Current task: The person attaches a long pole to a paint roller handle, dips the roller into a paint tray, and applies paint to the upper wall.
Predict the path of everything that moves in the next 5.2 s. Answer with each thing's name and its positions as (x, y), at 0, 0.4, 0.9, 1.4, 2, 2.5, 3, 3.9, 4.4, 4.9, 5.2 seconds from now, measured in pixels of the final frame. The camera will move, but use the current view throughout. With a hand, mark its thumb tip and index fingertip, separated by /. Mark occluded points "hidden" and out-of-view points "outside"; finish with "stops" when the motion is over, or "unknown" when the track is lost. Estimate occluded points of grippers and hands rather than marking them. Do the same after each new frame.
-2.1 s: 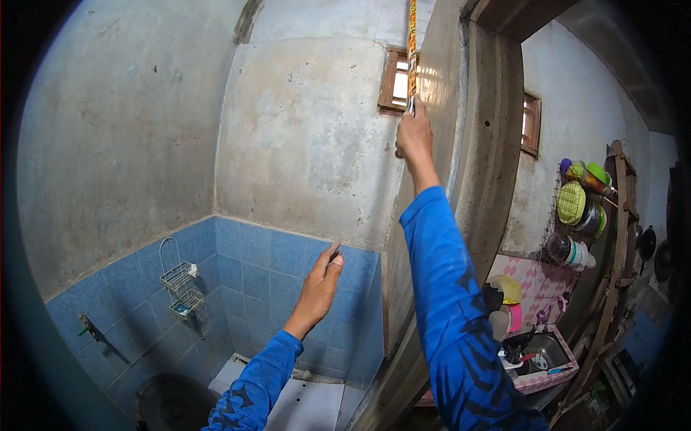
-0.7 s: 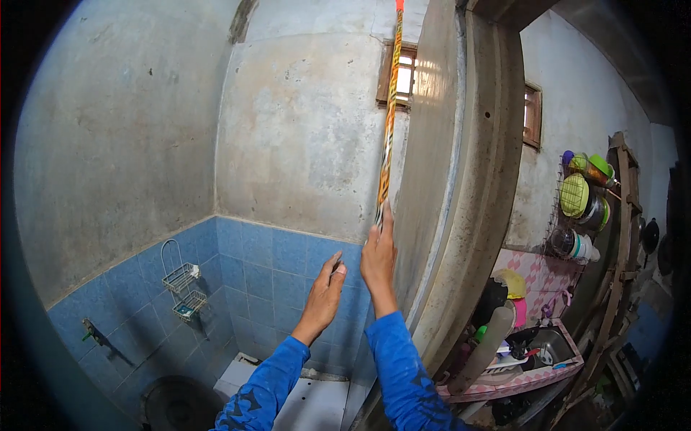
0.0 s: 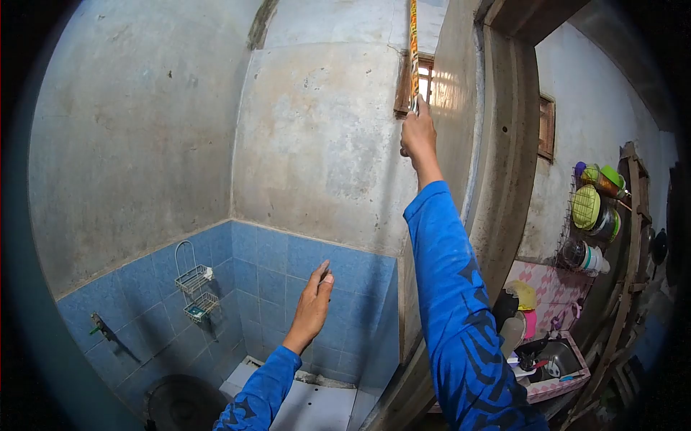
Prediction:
yellow and orange patterned pole: (413, 48) (407, 97) (396, 151) (405, 121) (405, 52) (390, 95) (377, 147) (377, 150) (377, 117) (383, 54) (387, 59)
paint roller with orange handle: (415, 8) (411, 2) (409, 20) (414, 9) (408, 6) (404, 3) (399, 22) (401, 24) (399, 11) stops
left hand: (329, 276)/(327, 264) (332, 283)/(329, 271) (338, 290)/(334, 277) (387, 235)/(385, 223) (398, 152)/(383, 138) (352, 197)/(344, 186) (352, 255)/(347, 247) (357, 272)/(351, 261) (350, 253)/(340, 235) (362, 147)/(354, 143) (373, 151)/(368, 145)
right hand: (412, 115)/(422, 99) (399, 183)/(412, 160) (377, 275)/(393, 250) (384, 237)/(403, 211) (397, 111)/(410, 91) (373, 188)/(388, 162) (350, 278)/(368, 255) (347, 279)/(369, 256) (353, 221)/(371, 196) (365, 126)/(382, 106) (370, 130)/(387, 108)

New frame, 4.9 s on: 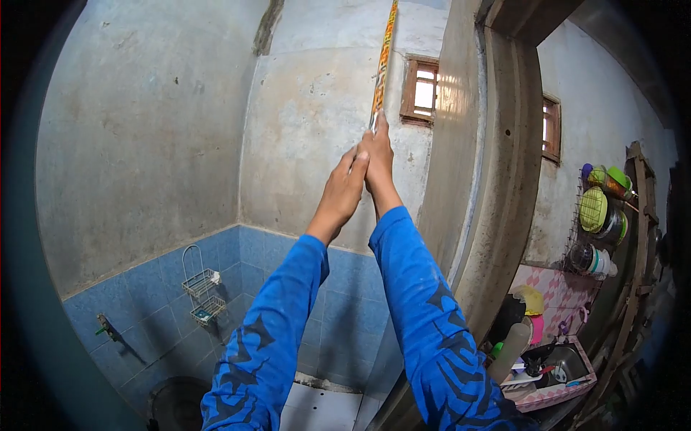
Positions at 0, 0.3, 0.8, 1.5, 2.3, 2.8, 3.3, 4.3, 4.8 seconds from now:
yellow and orange patterned pole: (384, 59) (389, 64) (380, 131) (345, 231) (294, 348) (247, 382) outside outside outside
paint roller with orange handle: (399, 14) (399, 13) (399, 13) (382, 57) (275, 194) (186, 224) (92, 323) hidden hidden
left hand: (364, 154)/(357, 149) (376, 157)/(372, 151) (360, 220)/(356, 216) (355, 243)/(348, 255) (301, 325)/(297, 341) (250, 363)/(253, 378) (208, 427)/outside outside outside
right hand: (368, 132)/(385, 111) (373, 136)/(390, 113) (360, 246)/(375, 221) (309, 404)/(315, 396) outside outside outside outside outside

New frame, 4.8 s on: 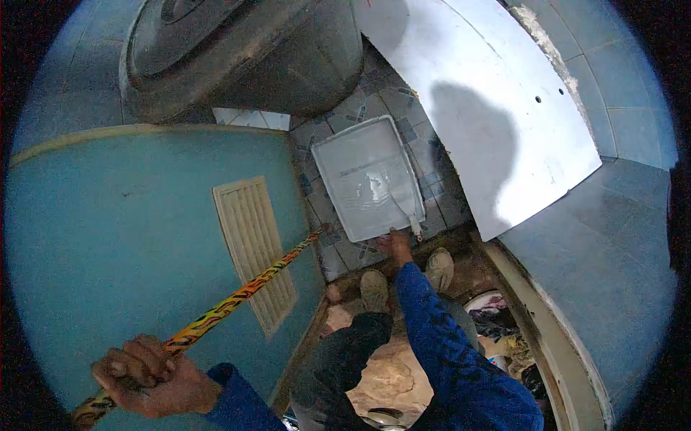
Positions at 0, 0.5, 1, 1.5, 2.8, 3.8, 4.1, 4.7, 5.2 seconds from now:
yellow and orange patterned pole: (216, 315) (238, 297) (243, 296) (145, 362) outside outside outside outside outside
grey paint tray: (368, 178) (365, 170) (361, 154) stops
left hand: (99, 376)/(122, 370) (102, 392)/(118, 370) (110, 405)/(129, 383) (91, 341)/(115, 353) outside outside outside outside outside
right hand: (390, 235)/(387, 237) (383, 228)/(389, 225) (389, 199)/(384, 203) (414, 261)/(417, 247) unknown

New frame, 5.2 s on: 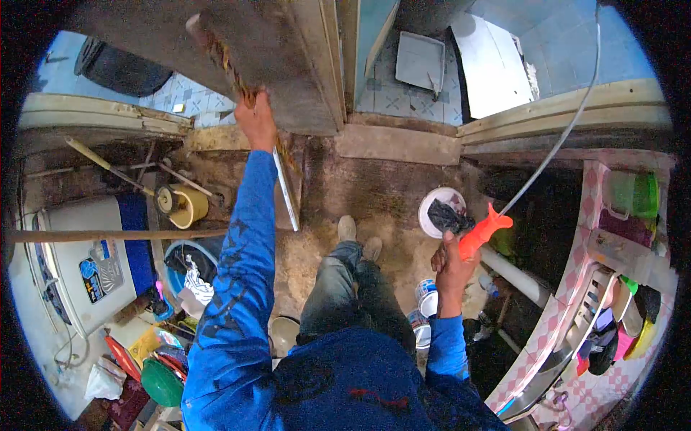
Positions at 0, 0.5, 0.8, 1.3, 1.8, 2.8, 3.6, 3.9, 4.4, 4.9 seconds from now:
yellow and orange patterned pole: (250, 102) (279, 128) (268, 160) stops
paint roller with orange handle: (499, 220) (484, 241) (453, 238) (426, 237) (454, 250) (500, 326) (575, 111) (568, 101) (538, 109) (500, 137)
white PVC pipe: (285, 189) (285, 189) (285, 189) (261, 188) (250, 213) (288, 245) (390, 302) (391, 298) (390, 309) (380, 323)
left hand: (262, 95)/(261, 99) (295, 106)/(267, 101) (292, 204)/(272, 199) (282, 251)/(277, 257) (276, 302)/(271, 304) (308, 359)/(307, 359) (335, 393)/(333, 389) (333, 388)/(332, 387) (336, 394)/(329, 390) (329, 404)/(321, 406)
right hand: (448, 233)/(456, 245) (438, 254)/(448, 261) (417, 241)/(425, 247) (393, 254)/(402, 259) (413, 273)/(422, 282) (473, 353)/(455, 332) (549, 114)/(545, 119) (544, 105)/(540, 114) (510, 118)/(507, 128) (474, 148)/(475, 148)

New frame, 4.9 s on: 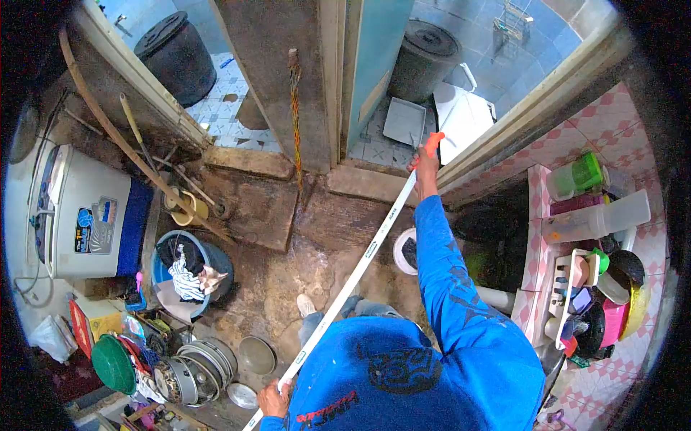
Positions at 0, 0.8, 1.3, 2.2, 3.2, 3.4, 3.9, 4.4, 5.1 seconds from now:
paint roller with orange handle: (437, 137) (418, 152) (426, 152) (420, 140) (423, 103) (419, 78) (415, 44) (414, 36) (429, 20)
white PVC pipe: (349, 286) (342, 284) (354, 285) (344, 243) (389, 142) (391, 116) (396, 77) (397, 56) (411, 42)
left hand: (288, 382)/(279, 387) (310, 348)/(300, 348) (315, 346)/(318, 349) (308, 295)/(300, 295) (394, 140)/(386, 151) (396, 113)/(388, 125) (400, 75)/(395, 88) (401, 53)/(396, 65) (412, 38)/(409, 52)
right hand: (420, 145)/(421, 147) (394, 167)/(398, 169) (405, 170)/(402, 170) (401, 142)/(404, 149) (425, 110)/(416, 117) (446, 120)/(434, 128) (445, 135)/(437, 147) (450, 111)/(443, 120) (465, 94)/(465, 108)

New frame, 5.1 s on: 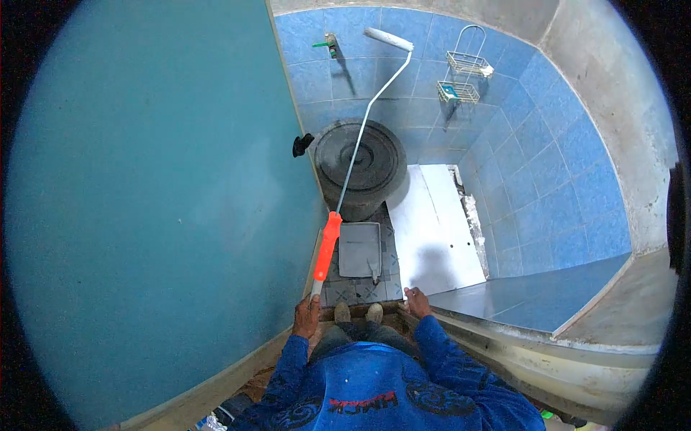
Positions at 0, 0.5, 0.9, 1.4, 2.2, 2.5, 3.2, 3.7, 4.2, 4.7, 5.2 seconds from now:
paint roller with orange handle: (336, 215) (352, 217) (346, 220) (361, 239) (372, 288) (369, 309) (369, 319) (333, 276) (312, 248) (357, 218) (346, 217)
white PVC pipe: (316, 291) (333, 290) (326, 291) (337, 302) (341, 370) (335, 385) (332, 383) (311, 352) (311, 322) (318, 296) (315, 294)
left hand: (315, 296)/(319, 305) (334, 292)/(336, 302) (326, 295)/(328, 306) (339, 304)/(338, 319) (335, 396)/(326, 402) (323, 414)/(319, 419) (332, 395)/(326, 396) (317, 355)/(313, 359) (317, 322)/(312, 323) (321, 302)/(317, 305) (320, 300)/(315, 305)
right hand: (404, 288)/(407, 296) (402, 297)/(404, 303) (399, 295)/(404, 303) (354, 274)/(349, 274) (361, 310)/(358, 314) (356, 330)/(357, 332) (374, 340)/(364, 342) (386, 280)/(387, 279) (377, 266)/(380, 259) (372, 260)/(372, 263) (373, 255)/(367, 264)

